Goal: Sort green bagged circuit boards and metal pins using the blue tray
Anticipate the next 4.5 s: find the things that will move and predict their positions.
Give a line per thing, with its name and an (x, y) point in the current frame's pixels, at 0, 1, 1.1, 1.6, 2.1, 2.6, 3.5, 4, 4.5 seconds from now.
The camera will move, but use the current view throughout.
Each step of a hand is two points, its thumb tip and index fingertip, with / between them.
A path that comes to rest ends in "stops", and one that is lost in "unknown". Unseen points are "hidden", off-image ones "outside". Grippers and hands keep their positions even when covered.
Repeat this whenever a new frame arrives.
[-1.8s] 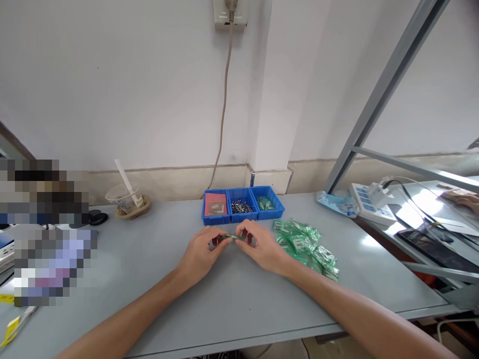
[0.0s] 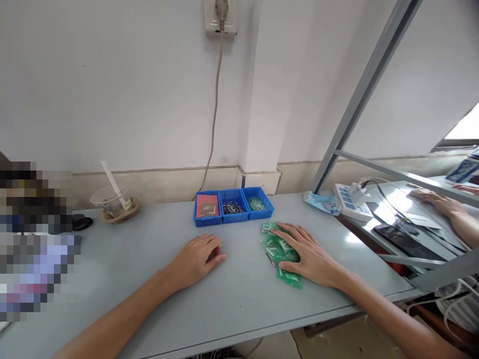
pile of green bagged circuit boards: (283, 251) (251, 245) (250, 246) (255, 252) stops
small metal pin: hidden (231, 250) (228, 247) (228, 240) (227, 237) (241, 212) hidden hidden hidden
small green bagged circuit board: hidden hidden hidden hidden hidden hidden (234, 228) (223, 239) (221, 237)
left hand: (224, 256)/(217, 257) (223, 252)/(229, 255) (221, 248)/(228, 250) (220, 243)/(226, 246) (221, 242)/(223, 233) (217, 241)/(217, 239) (219, 245)/(222, 236) (218, 240)/(219, 241) (218, 235)/(215, 247)
right hand: (279, 264)/(272, 231) (243, 248)/(241, 232) (241, 243)/(237, 236) (235, 237)/(231, 241) (235, 237)/(235, 240) (247, 210)/(249, 225) (239, 227)/(236, 229) (235, 229)/(232, 237) (232, 240)/(227, 237)

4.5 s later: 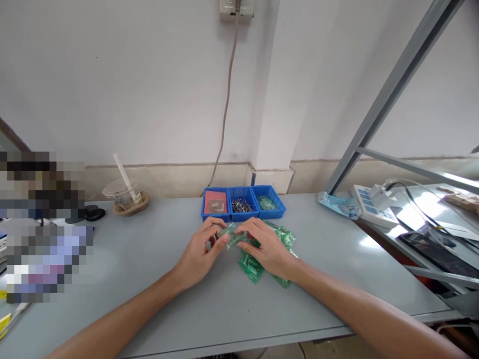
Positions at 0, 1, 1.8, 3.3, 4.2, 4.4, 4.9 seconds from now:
small green bagged circuit board: (230, 236) (233, 238) (235, 240) (233, 232) (240, 228) (236, 241) (228, 230)
left hand: (227, 235)/(223, 247) (227, 233)/(220, 247) (226, 239)/(231, 234) (226, 236)/(226, 237) (226, 240)/(235, 234) (225, 242)/(234, 234) (227, 235)/(220, 245)
right hand: (241, 241)/(237, 237) (244, 242)/(237, 235) (244, 232)/(241, 236) (246, 229)/(240, 234) (244, 231)/(244, 234) (240, 237)/(240, 224) (241, 248)/(236, 241)

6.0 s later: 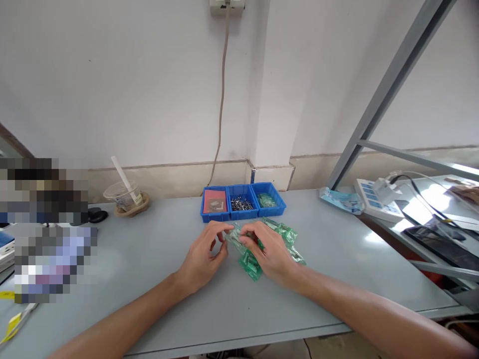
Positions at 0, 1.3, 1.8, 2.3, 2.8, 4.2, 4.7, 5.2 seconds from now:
left hand: (225, 241)/(233, 229) (225, 237)/(226, 243) (221, 230)/(223, 249) (224, 238)/(227, 226) (226, 237)/(219, 248) (229, 242)/(230, 238) (225, 236)/(221, 241) (228, 227)/(226, 245)
right hand: (244, 236)/(242, 238) (246, 228)/(238, 224) (237, 244)/(230, 237) (242, 230)/(244, 231) (243, 234)/(237, 226) (244, 226)/(238, 228) (246, 234)/(241, 233) (244, 236)/(231, 234)

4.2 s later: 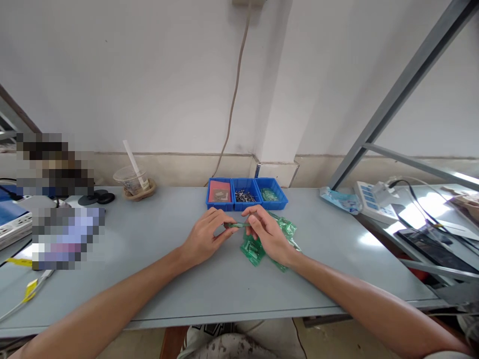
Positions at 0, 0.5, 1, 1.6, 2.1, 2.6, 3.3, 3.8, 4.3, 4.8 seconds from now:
small green bagged circuit board: (236, 225) (235, 222) (238, 226) (242, 221) (239, 218) (236, 219) (238, 219) (241, 219) (239, 214) (239, 220)
left hand: (235, 228)/(236, 226) (231, 223)/(227, 228) (234, 215)/(232, 232) (239, 227)/(235, 209) (233, 217)/(231, 227) (230, 215)/(225, 228) (232, 218)/(232, 228) (230, 225)/(237, 214) (232, 220)/(230, 226) (232, 221)/(233, 231)
right hand: (250, 215)/(244, 217) (252, 223)/(247, 221) (249, 224)/(238, 221) (254, 214)/(248, 217) (252, 216)/(244, 214) (250, 221)/(242, 219) (250, 217)/(247, 218) (251, 219)/(249, 221) (250, 218)/(245, 207) (248, 218)/(249, 224)

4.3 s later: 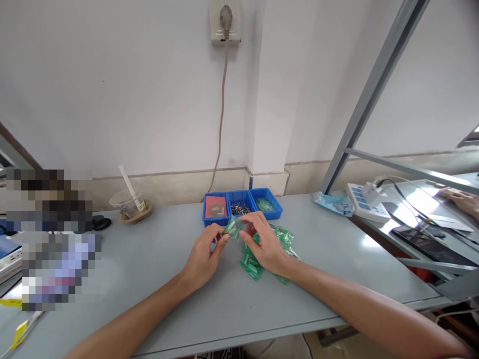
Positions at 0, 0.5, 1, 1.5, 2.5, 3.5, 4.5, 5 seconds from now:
small green bagged circuit board: (234, 228) (234, 234) (234, 238) (234, 233) (262, 204) hidden hidden hidden
left hand: (227, 235)/(226, 241) (227, 236)/(229, 246) (229, 242)/(235, 233) (229, 238)/(229, 241) (241, 264)/(251, 253) (231, 239)/(228, 245) (233, 241)/(229, 245) (234, 243)/(236, 241)
right hand: (244, 232)/(239, 221) (243, 231)/(244, 238) (243, 230)/(237, 231) (240, 236)/(239, 232) (269, 202)/(263, 200) (240, 239)/(247, 240) (241, 236)/(248, 241) (241, 240)/(250, 242)

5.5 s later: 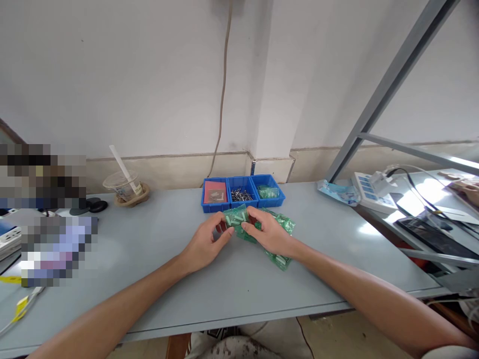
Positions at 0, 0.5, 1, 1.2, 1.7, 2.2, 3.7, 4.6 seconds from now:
left hand: (233, 227)/(232, 229) (228, 223)/(226, 230) (228, 222)/(226, 228) (227, 221)/(224, 228) (230, 225)/(229, 226) (230, 224)/(229, 228) (224, 222)/(221, 236) (224, 232)/(232, 216)
right hand: (243, 223)/(254, 227) (241, 222)/(250, 226) (241, 221)/(248, 224) (241, 224)/(246, 222) (241, 223)/(248, 226) (240, 229)/(242, 223) (248, 228)/(241, 224) (247, 217)/(243, 213)

